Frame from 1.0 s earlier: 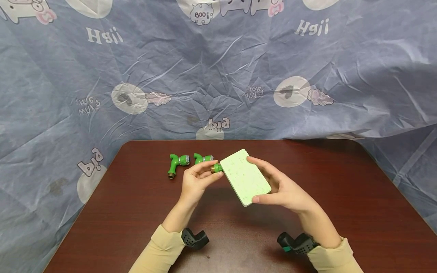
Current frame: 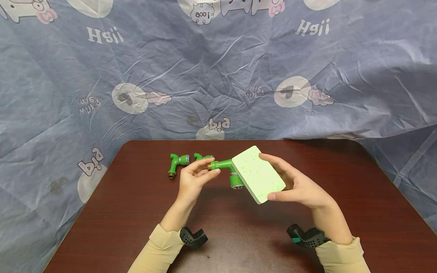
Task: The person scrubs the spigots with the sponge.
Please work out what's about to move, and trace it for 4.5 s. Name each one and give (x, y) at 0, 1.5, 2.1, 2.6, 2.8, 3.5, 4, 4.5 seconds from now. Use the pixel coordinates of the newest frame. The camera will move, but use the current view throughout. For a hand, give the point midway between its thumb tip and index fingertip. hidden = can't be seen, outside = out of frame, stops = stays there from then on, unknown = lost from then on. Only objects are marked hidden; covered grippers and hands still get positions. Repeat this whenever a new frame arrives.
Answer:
green spigot nozzle: (230, 168) (237, 173) (238, 175) (237, 175) (237, 176) (235, 173) stops
light green sponge: (258, 174) (258, 164) (259, 166) (258, 166) (258, 165) (256, 160) (257, 160) (259, 158)
left hand: (221, 166) (227, 171) (228, 170) (227, 170) (227, 170) (224, 168) (226, 171) (227, 173)
right hand: (270, 177) (269, 167) (271, 168) (270, 168) (269, 168) (267, 163) stops

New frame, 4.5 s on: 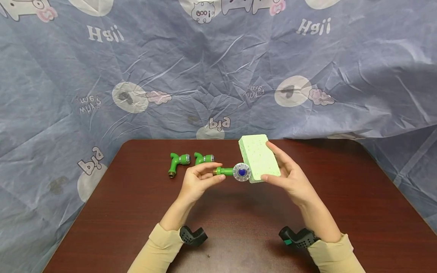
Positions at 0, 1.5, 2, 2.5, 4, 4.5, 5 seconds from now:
green spigot nozzle: (235, 172) (230, 170) (232, 165) (227, 162) (222, 155) (225, 157) (225, 160)
light green sponge: (259, 158) (258, 171) (265, 160) (259, 164) (267, 157) (268, 160) (268, 167)
left hand: (227, 172) (226, 170) (222, 168) (218, 165) (217, 163) (222, 167) (223, 168)
right hand: (269, 161) (268, 172) (275, 162) (268, 165) (277, 158) (278, 160) (278, 166)

